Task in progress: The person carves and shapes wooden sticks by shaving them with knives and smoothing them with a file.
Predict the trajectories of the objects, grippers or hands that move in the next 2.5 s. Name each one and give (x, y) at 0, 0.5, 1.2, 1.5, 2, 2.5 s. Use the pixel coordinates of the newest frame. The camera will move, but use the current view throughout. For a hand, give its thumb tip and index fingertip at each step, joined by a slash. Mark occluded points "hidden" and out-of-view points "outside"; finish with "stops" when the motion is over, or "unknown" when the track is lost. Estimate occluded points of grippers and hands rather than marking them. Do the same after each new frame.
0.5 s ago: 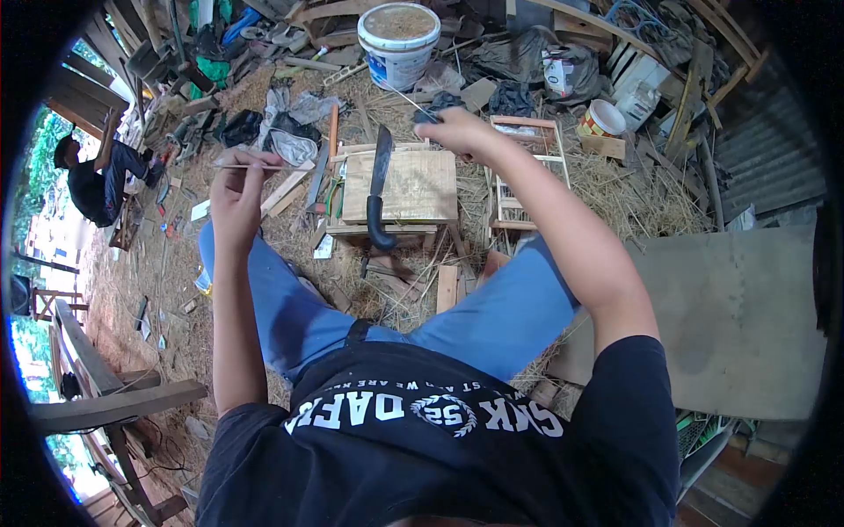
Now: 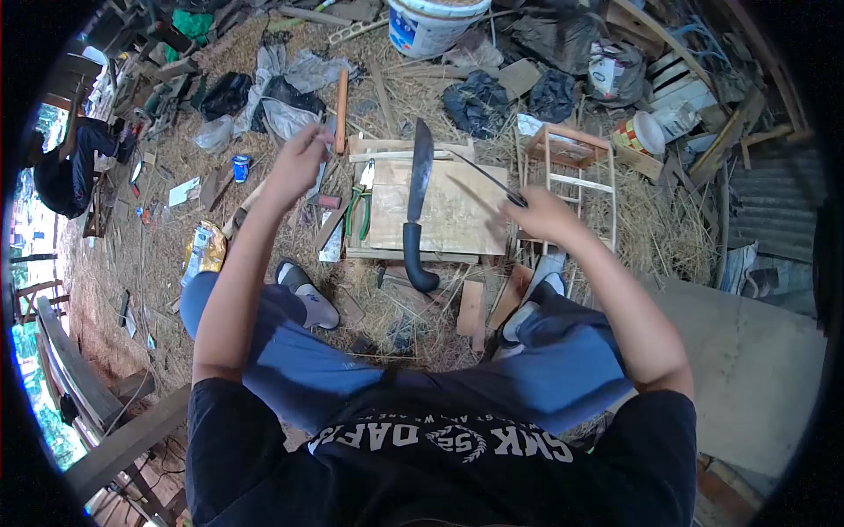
machete with black handle: (417, 204) (417, 204) (483, 208) (546, 217) (495, 184) (455, 157)
metal file with dark handle: (488, 178) (420, 209) (505, 202) (567, 195) (528, 196) (486, 158)
thin wooden stick: (324, 134) (325, 175) (308, 237) (337, 213) hidden hidden
pale flat wooden strip: (398, 155) (398, 155) (398, 155) (398, 155) (401, 153) (348, 111)
left hand: (324, 138)/(329, 144) (334, 177)/(327, 183) (309, 249)/(305, 244) (343, 224)/(325, 220) (354, 160)/(348, 154) (343, 129)/(326, 131)
right hand: (502, 207)/(514, 209) (416, 245)/(436, 234) (468, 246)/(484, 239) (540, 254)/(554, 241) (503, 217)/(517, 209) (463, 183)/(483, 173)

